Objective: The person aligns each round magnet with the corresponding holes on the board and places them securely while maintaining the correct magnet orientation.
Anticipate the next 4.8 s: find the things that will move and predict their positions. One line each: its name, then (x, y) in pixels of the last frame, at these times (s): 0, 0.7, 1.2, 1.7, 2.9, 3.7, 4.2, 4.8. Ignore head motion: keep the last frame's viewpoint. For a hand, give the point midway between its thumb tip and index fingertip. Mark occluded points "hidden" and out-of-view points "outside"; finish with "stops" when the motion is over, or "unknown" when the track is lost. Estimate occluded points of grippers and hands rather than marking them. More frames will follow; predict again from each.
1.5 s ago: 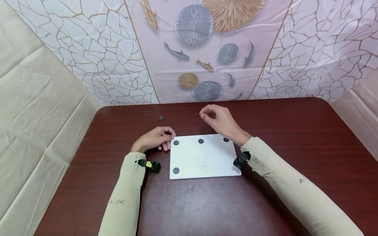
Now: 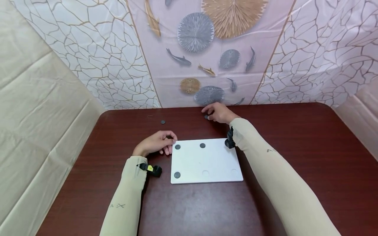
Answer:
round dark gray magnet: (206, 117) (206, 117) (207, 117) (208, 118) (205, 126) (205, 134) (205, 141) (205, 154)
right hand: (210, 115) (209, 116) (209, 116) (209, 120) (207, 127) (208, 136) (208, 143) (209, 156)

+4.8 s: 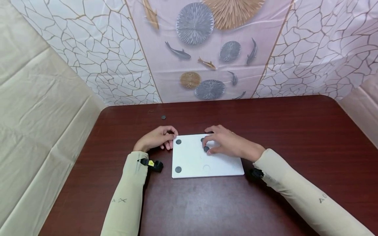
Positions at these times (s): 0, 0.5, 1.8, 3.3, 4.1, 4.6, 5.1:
round dark gray magnet: (206, 149) (207, 155) (206, 166) (206, 170) stops
right hand: (209, 151) (210, 157) (210, 168) (223, 143) (232, 139) stops

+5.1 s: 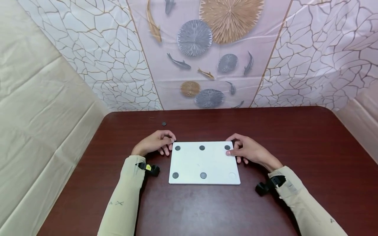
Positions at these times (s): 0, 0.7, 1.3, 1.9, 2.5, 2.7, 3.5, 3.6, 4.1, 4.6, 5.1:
round dark gray magnet: (164, 124) (164, 124) (164, 124) (165, 123) hidden hidden (163, 128) (163, 128) (162, 132) (168, 134) (172, 135)
left hand: (178, 140) (166, 124) (169, 123) (169, 124) (169, 125) (171, 125) (168, 128) (167, 129) (166, 133) (172, 136) (176, 137)

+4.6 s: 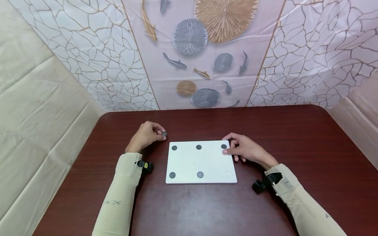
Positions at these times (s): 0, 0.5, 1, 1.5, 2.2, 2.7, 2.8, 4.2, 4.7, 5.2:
round dark gray magnet: (164, 134) (168, 134) (176, 137) (183, 140) (195, 146) (201, 150) (202, 151) (216, 165) (222, 170) (226, 171)
left hand: (169, 136) (173, 136) (179, 139) (187, 141) (197, 147) (203, 151) (204, 152) (217, 164) (221, 169) (226, 169)

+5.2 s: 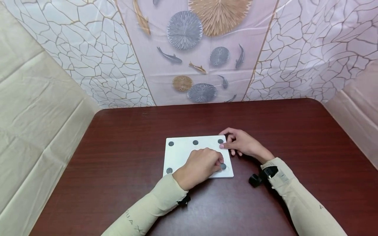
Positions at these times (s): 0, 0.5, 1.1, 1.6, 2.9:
left hand: (223, 164) (224, 165) (226, 165) (228, 159) (181, 137)

